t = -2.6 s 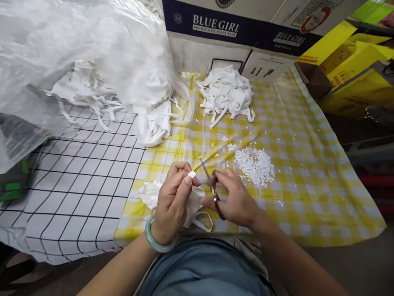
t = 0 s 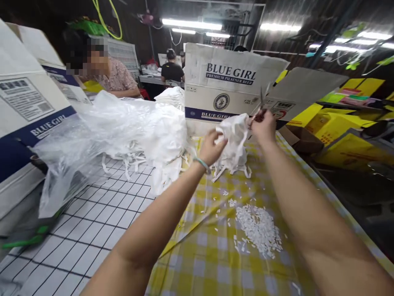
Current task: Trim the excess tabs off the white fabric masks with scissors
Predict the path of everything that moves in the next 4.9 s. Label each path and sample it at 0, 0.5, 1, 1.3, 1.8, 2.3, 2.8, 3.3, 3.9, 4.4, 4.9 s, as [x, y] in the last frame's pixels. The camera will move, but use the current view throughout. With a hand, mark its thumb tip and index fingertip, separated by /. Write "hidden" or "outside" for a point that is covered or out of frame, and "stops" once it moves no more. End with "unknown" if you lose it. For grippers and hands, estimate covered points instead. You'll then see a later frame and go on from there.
metal scissors: [203, 197] [201, 189] [178, 184] [166, 264] [178, 218] [156, 259] [202, 221] [218, 266] [217, 265] [220, 263] [273, 256]
white fabric mask: [234, 136] [222, 151] hidden hidden hidden hidden hidden hidden hidden hidden hidden
white fabric mask: hidden hidden [169, 157] [162, 164] [150, 194] [145, 233] [164, 233] [164, 234] [172, 234] [176, 232] [182, 237]
white fabric mask: [165, 177] [148, 189] [123, 200] stops
left hand: [222, 142]/[223, 139] [145, 210]/[143, 215] [100, 234]/[105, 233] [166, 202]/[169, 199] [151, 252]/[162, 249] outside [168, 273]/[178, 283] [196, 247]/[202, 264] [204, 253]/[211, 270] [211, 252]/[218, 267] [236, 281]/[237, 289]

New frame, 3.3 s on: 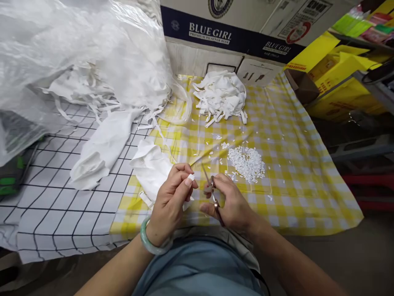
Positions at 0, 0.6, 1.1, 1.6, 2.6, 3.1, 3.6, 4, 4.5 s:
metal scissors: [212, 191] [210, 191] [212, 189] [260, 180] [200, 164] [175, 164] [194, 175] [207, 183] [208, 186]
white fabric mask: [153, 169] [163, 169] [167, 167] [176, 172] [177, 187] [158, 186] [161, 205] [157, 185] [165, 182]
left hand: [190, 178]/[197, 190] [199, 182]/[205, 194] [205, 181]/[211, 191] [227, 198]/[227, 204] [181, 157]/[183, 161] [157, 186]/[163, 199] [169, 181]/[180, 189] [190, 174]/[194, 187] [198, 180]/[203, 191]
right hand: [196, 204]/[206, 197] [199, 205]/[218, 200] [203, 200]/[220, 201] [240, 180]/[248, 190] [185, 167]/[190, 162] [175, 179]/[166, 174] unknown

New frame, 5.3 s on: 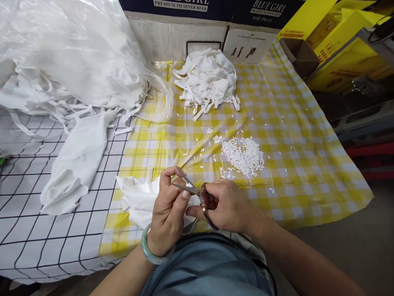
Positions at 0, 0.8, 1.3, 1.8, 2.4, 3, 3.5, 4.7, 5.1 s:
metal scissors: [199, 193] [165, 222] outside [193, 142] [173, 160] [186, 163] [225, 196] hidden [205, 190]
white fabric mask: [143, 200] [150, 208] [207, 10] [193, 64] [193, 64] hidden hidden hidden hidden
white fabric mask: [77, 161] [77, 161] [77, 161] [77, 161] [104, 187] [135, 186] [122, 189] [159, 205] [155, 195]
left hand: [186, 190]/[193, 202] [125, 193]/[132, 203] outside [173, 135]/[172, 128] [125, 200]/[139, 197] [106, 203]/[133, 206] [171, 196]/[177, 197] [128, 199]/[148, 214] [181, 183]/[192, 196]
right hand: [188, 212]/[210, 207] [173, 222]/[173, 215] outside [184, 150]/[190, 147] [162, 183]/[168, 168] [143, 205]/[170, 175] [194, 216]/[206, 205] unknown

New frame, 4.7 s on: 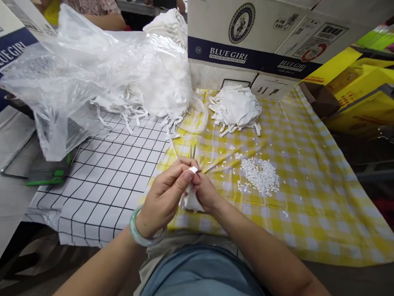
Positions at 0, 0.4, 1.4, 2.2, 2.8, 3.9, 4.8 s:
metal scissors: hidden [228, 192] [229, 193] [265, 183] [203, 172] [215, 178] [219, 190]
white fabric mask: [190, 196] [186, 188] [186, 185] [210, 201] [187, 192] [200, 209] [180, 203]
left hand: [193, 175]/[201, 188] [215, 178]/[221, 191] [224, 184]/[228, 194] [217, 186]/[222, 186] [167, 184]/[166, 187] [194, 173]/[200, 183] [210, 183]/[218, 189]

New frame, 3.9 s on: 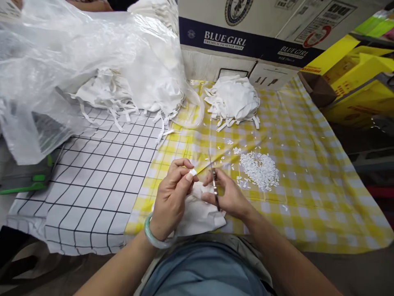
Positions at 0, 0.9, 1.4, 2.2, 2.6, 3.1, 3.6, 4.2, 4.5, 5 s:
metal scissors: [214, 176] [218, 189] [221, 189] [226, 162] [262, 73] [209, 137] [204, 174] [205, 208] [238, 216] [193, 161]
white fabric mask: [198, 210] [175, 204] [177, 203] [192, 181] [234, 90] [234, 91] [234, 91] hidden hidden hidden
white fabric mask: hidden hidden hidden hidden hidden hidden [170, 155] [184, 174] [198, 193] [199, 201]
left hand: [191, 173]/[198, 183] [208, 182]/[217, 189] [215, 180]/[221, 190] [191, 175]/[202, 163] [245, 90]/[240, 77] [174, 101]/[170, 97] [186, 202]/[188, 210] [179, 134]/[190, 129] [167, 149]/[166, 154] [171, 210]/[182, 200]
right hand: [196, 197]/[206, 186] [207, 207]/[227, 200] [213, 203]/[231, 205] [211, 170]/[219, 161] [246, 87]/[252, 86] [198, 145]/[211, 146] [192, 183]/[201, 175] [208, 219]/[206, 211] [232, 227]/[235, 219] [185, 173]/[188, 162]

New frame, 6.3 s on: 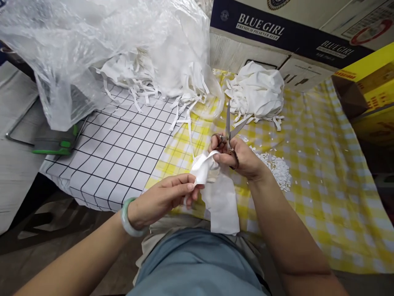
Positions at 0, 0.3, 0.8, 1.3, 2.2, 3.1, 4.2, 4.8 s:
metal scissors: [228, 139] [208, 137] [241, 176] [245, 183] [247, 183] [221, 173] [201, 158] [201, 153]
white fabric mask: [217, 189] [221, 195] [231, 196] [242, 196] [242, 193] [217, 193] [205, 201] [202, 194]
left hand: [196, 185]/[200, 193] [205, 187]/[211, 195] [224, 163]/[230, 174] [239, 172]/[244, 180] [245, 172]/[250, 182] [196, 160]/[198, 165] [172, 180]/[173, 186] [186, 153]/[194, 163]
right hand: [212, 158]/[214, 149] [195, 156]/[199, 148] [226, 178]/[236, 175] [234, 193]/[252, 194] [238, 187]/[255, 197] [213, 178]/[218, 169] [191, 175]/[189, 168] [186, 165]/[192, 160]

